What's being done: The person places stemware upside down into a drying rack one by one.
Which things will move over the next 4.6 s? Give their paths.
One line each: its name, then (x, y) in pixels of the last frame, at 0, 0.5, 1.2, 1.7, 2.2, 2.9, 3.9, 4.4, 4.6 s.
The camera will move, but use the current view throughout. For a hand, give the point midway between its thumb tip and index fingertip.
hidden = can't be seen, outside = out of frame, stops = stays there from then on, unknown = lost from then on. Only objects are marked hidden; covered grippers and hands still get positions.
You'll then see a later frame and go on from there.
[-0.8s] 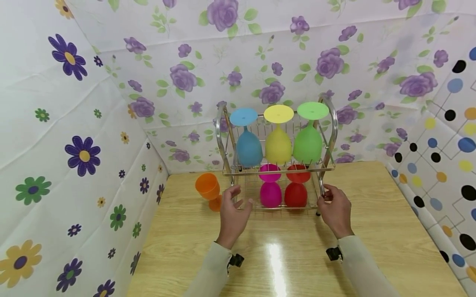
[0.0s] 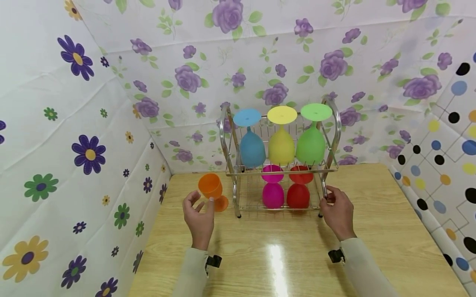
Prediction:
orange plastic wine glass: (212, 188) (212, 188) (212, 189) (209, 190) (212, 199) (236, 215) (265, 231) (268, 226) (269, 221)
left hand: (204, 193) (203, 191) (211, 185) (209, 187) (210, 194) (236, 210) (269, 227) (271, 227) (265, 226)
right hand: (320, 191) (319, 191) (320, 191) (320, 191) (319, 191) (305, 201) (269, 225) (276, 222) (282, 218)

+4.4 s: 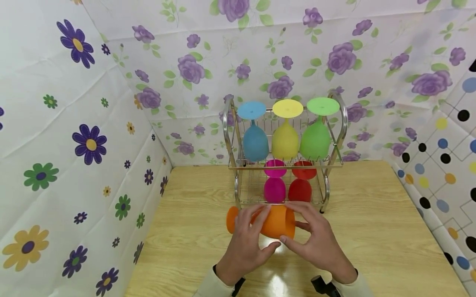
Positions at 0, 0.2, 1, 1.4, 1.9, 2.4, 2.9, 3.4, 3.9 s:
orange plastic wine glass: (271, 222) (272, 217) (268, 214) (263, 217) (256, 209) (253, 203) (252, 200) (251, 195) (253, 190)
left hand: (273, 222) (268, 222) (255, 218) (255, 215) (253, 207) (249, 202) (249, 198) (248, 192) (250, 187)
right hand: (278, 218) (284, 214) (286, 209) (281, 212) (291, 206) (305, 201) (315, 193) (321, 187) (322, 186)

